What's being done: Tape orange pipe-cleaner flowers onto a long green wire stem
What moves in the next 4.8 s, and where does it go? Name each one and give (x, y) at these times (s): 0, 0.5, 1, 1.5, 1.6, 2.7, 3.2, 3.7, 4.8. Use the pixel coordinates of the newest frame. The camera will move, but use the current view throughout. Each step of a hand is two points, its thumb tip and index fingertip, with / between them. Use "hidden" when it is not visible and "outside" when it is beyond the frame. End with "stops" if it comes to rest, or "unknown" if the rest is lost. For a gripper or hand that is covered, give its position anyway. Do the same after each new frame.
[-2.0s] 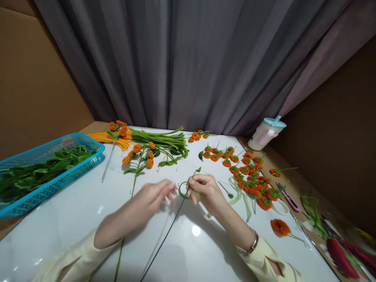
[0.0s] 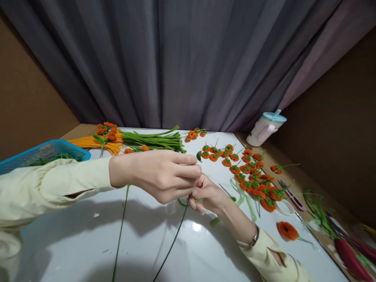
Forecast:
long green wire stem: (177, 231) (167, 228) (164, 228) (171, 229) (174, 229) (170, 242) (169, 263) (158, 240) (161, 221)
left hand: (191, 187)/(181, 202) (206, 172)/(187, 170) (198, 169)/(181, 173) (214, 172)/(194, 178) (217, 169)/(197, 178) unknown
right hand: (193, 192)/(185, 195) (186, 183)/(184, 189) (185, 183)/(181, 185) (195, 188)/(189, 192) (197, 185)/(193, 188) (203, 183)/(207, 186) (195, 201)/(194, 205) (173, 192)/(178, 200) (172, 189)/(168, 192)

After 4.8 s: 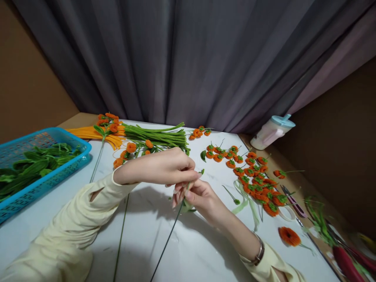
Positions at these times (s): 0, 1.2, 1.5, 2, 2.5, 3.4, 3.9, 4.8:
long green wire stem: (173, 227) (182, 233) (187, 234) (179, 233) (179, 229) (189, 231) (187, 231) (178, 228)
left hand: (197, 177)/(182, 188) (212, 182)/(192, 188) (213, 181)/(201, 185) (195, 187)/(179, 190) (200, 185)/(190, 185) (199, 188)/(195, 188) (193, 179)/(192, 181) (180, 169)/(190, 169)
right hand: (185, 193)/(178, 194) (195, 196)/(184, 193) (198, 197)/(192, 204) (190, 195)/(186, 201) (187, 194)/(189, 202) (193, 191)/(188, 200) (190, 187)/(189, 198) (185, 183)/(186, 194)

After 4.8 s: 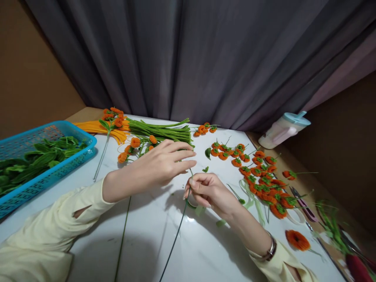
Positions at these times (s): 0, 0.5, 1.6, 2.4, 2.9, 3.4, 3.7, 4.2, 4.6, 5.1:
long green wire stem: (180, 226) (178, 225) (176, 222) (170, 220) (158, 216) (152, 218) (153, 217) (149, 220) (151, 220) (157, 217)
small green bud on a short stem: (240, 200) (240, 200) (240, 200) (240, 200) (240, 200) (240, 200) (240, 200) (239, 197) (239, 196) (201, 178)
left hand: (184, 166)/(194, 166) (190, 166)/(189, 166) (175, 148)/(178, 153) (191, 199)/(186, 216) (182, 179)/(179, 202) (184, 177)/(179, 200) (182, 175)/(186, 183) (178, 176)/(183, 183) (180, 178)/(183, 183) (182, 182)/(186, 179)
right hand: (188, 180)/(189, 191) (188, 181)/(189, 192) (185, 180)/(185, 190) (183, 179)/(182, 186) (181, 180)/(183, 186) (181, 185)/(182, 181) (182, 184)/(190, 178) (220, 186)/(221, 186) (240, 197)/(235, 194) (218, 176)/(203, 179)

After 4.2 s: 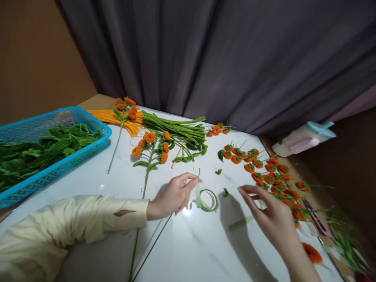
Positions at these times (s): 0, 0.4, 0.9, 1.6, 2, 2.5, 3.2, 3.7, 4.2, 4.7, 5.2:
long green wire stem: (167, 221) (169, 221) (178, 220) (181, 225) (182, 226) (188, 225) (189, 226) (189, 226) (188, 226) stops
small green bud on a short stem: (254, 205) (253, 203) (226, 184) (230, 184) (225, 181) (225, 176) (228, 175) (225, 173) (224, 172) (223, 170) (221, 170)
left hand: (199, 179)/(201, 185) (200, 181)/(200, 186) (206, 187)/(204, 182) (209, 194)/(209, 185) (211, 195)/(209, 197) (216, 194)/(211, 201) (217, 194)/(214, 199) (217, 193)/(214, 196) (213, 190)/(212, 181) (212, 191)/(210, 185) (210, 191)/(212, 190)
right hand: (241, 194)/(239, 193) (256, 205)/(249, 201) (245, 185)/(228, 186) (235, 182)/(227, 180) (232, 182)/(224, 180) (226, 181)/(221, 168) (225, 179)/(225, 175) (219, 196)/(217, 184) (215, 191)/(215, 189) (216, 186)/(216, 192) (218, 183)/(216, 190)

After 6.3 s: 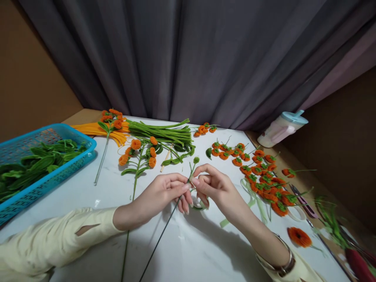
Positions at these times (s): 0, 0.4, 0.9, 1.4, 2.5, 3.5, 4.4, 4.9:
small green bud on a short stem: (196, 162) (197, 163) (201, 168) (199, 170) (197, 165) (196, 163) (198, 166) (193, 159)
left hand: (194, 184)/(193, 191) (195, 184)/(191, 192) (198, 190)/(191, 199) (196, 190)/(190, 198) (192, 186)/(191, 191) (192, 184)/(187, 189) (194, 188)/(189, 193) (190, 182)/(190, 187)
right hand: (191, 177)/(195, 180) (190, 177)/(194, 181) (203, 162)/(198, 164) (273, 135)/(269, 136) (189, 179)/(195, 182) unknown

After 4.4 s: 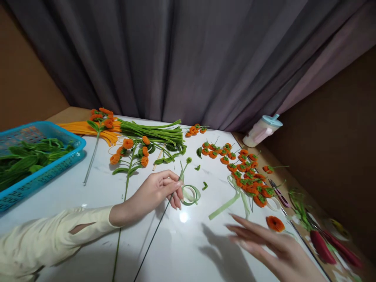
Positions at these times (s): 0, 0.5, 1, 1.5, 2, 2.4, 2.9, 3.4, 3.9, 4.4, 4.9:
long green wire stem: (162, 218) (160, 208) (161, 210) (160, 209) (157, 211) (161, 211) (160, 211) (156, 212) stops
small green bud on a short stem: (188, 162) (183, 156) (185, 157) (185, 156) (186, 154) (193, 159) (200, 156) (196, 155) (190, 158) (187, 160) (183, 160)
left hand: (184, 182)/(179, 187) (181, 176)/(181, 181) (181, 176)/(183, 185) (180, 176)/(182, 183) (179, 176)/(180, 186) (184, 182)/(187, 191) (186, 178)/(189, 187) (185, 183)/(186, 187) (183, 161)/(184, 168) (185, 164)/(182, 167) (185, 170)/(178, 172)

